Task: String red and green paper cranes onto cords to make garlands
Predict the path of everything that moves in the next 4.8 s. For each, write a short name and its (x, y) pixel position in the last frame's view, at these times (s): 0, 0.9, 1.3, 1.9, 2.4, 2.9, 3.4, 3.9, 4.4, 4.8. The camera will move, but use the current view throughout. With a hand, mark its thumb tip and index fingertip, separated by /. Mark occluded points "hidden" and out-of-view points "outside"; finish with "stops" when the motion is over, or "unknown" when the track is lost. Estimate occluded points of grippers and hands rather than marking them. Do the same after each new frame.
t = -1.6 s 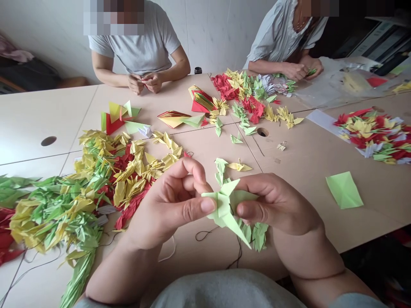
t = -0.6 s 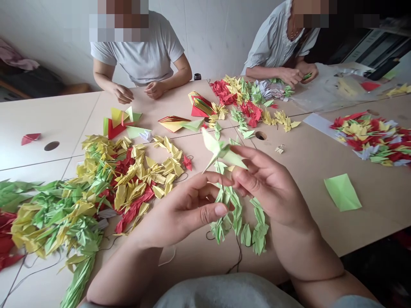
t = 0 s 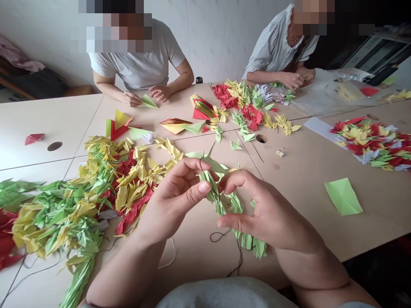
short string of light green paper cranes: (213, 187) (214, 187) (216, 189) (219, 187) (219, 190) (221, 191) (221, 196) (220, 194) (221, 193) (228, 182)
left hand: (209, 183)/(211, 171) (212, 180)/(212, 172) (219, 187)/(221, 177) (225, 199)/(225, 167) (217, 194)/(223, 167) (222, 193)/(224, 186) (223, 201)/(209, 200) (218, 190)/(205, 186) (215, 186)/(208, 182) (228, 205)/(223, 179)
right hand: (217, 219)/(226, 197) (221, 201)/(223, 193) (229, 194)/(221, 192) (232, 193)/(224, 190) (226, 189)/(225, 193) (222, 193)/(234, 198) (222, 199)/(240, 203) (226, 189)/(239, 197) (222, 190)/(235, 199) (239, 173)/(238, 184)

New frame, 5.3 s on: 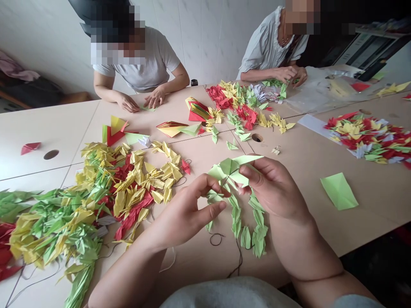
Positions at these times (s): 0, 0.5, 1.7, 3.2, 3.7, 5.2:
short string of light green paper cranes: (226, 181) (208, 205) (210, 191) (215, 190) (217, 194) (211, 201)
left hand: (225, 203)/(221, 195) (212, 184)/(209, 179) (219, 197)/(218, 171) (215, 192)/(217, 173) (219, 197)/(212, 199) (200, 190)/(199, 197)
right hand: (239, 167)/(238, 181) (220, 190)/(216, 177) (216, 200)/(215, 190) (225, 187)/(222, 188) (215, 200)/(227, 201) (220, 204)/(223, 204)

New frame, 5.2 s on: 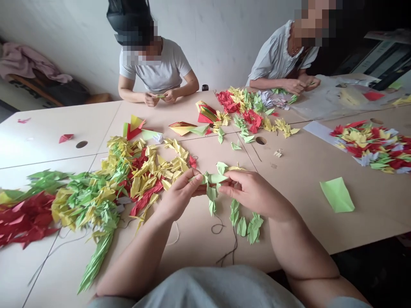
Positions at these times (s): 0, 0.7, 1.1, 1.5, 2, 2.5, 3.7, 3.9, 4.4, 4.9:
short string of light green paper cranes: (212, 186) (196, 238) (193, 228) (194, 233) (203, 234) (205, 224) stops
left hand: (203, 175)/(202, 182) (178, 206)/(177, 209) (180, 203)/(179, 204) (182, 219)/(185, 220) (200, 207)/(197, 202) (205, 228)/(202, 222) (200, 217)/(201, 210) (203, 221)/(205, 214) (213, 234)/(205, 211) (212, 232)/(201, 221)
right hand: (219, 189)/(222, 189) (210, 244)/(203, 221) (209, 247)/(206, 230) (197, 236)/(196, 219) (205, 236)/(202, 229) (208, 226)/(202, 220) (205, 226)/(202, 218) (206, 223)/(203, 219) (207, 219)/(208, 223) (208, 218)/(210, 224)

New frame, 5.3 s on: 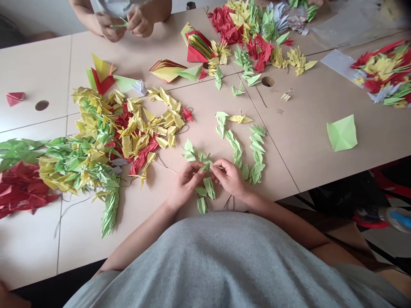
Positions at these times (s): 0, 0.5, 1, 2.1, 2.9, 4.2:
left hand: (206, 171)/(204, 168) (208, 178)/(204, 174) (205, 176)/(204, 175) (204, 174)/(200, 171) (195, 165)/(193, 165) (195, 164)/(186, 153)
right hand: (210, 167)/(211, 171) (212, 167)/(213, 172) (211, 168)/(212, 174) (207, 173)/(213, 177) (202, 180)/(204, 173) (207, 178)/(202, 165)

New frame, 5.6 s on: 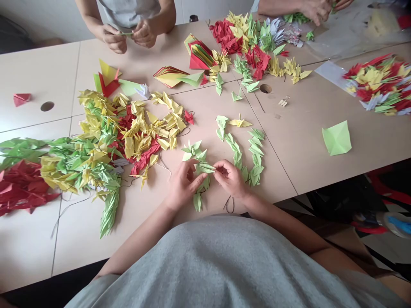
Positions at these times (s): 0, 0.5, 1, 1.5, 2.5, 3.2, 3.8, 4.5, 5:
left hand: (207, 174)/(199, 164) (211, 181)/(209, 175) (210, 180)/(204, 179) (204, 175)/(204, 175) (206, 175)/(200, 178) (207, 176)/(199, 170) (203, 171)/(196, 165) (194, 165)/(188, 161) (195, 164)/(190, 164)
right hand: (212, 171)/(213, 171) (212, 171)/(213, 173) (212, 168)/(213, 170) (211, 169)/(208, 167) (205, 173)/(207, 177) (204, 175)/(209, 177) (206, 173)/(211, 177) (208, 172)/(210, 174) (206, 178)/(202, 172)

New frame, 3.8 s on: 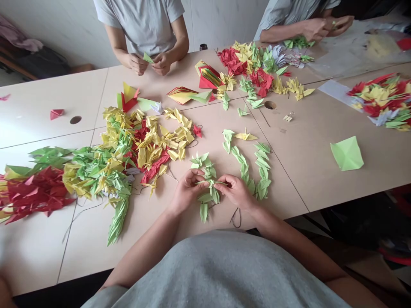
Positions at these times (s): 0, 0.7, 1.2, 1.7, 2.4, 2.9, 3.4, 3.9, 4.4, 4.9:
left hand: (211, 182)/(204, 175) (202, 175)/(196, 172) (203, 174)/(198, 175) (202, 179)/(201, 177) (213, 191)/(211, 183) (209, 193)/(207, 182) (205, 188)/(206, 181) (205, 187)/(203, 179) (208, 188)/(204, 178) (209, 189)/(206, 181)
right hand: (213, 184)/(218, 189) (215, 183)/(216, 185) (213, 189)/(209, 183) (217, 186)/(215, 186) (217, 184)/(214, 183) (214, 192)/(210, 183) (217, 194)/(210, 190) (217, 198)/(210, 199) (211, 194)/(212, 185) (217, 188)/(211, 182)

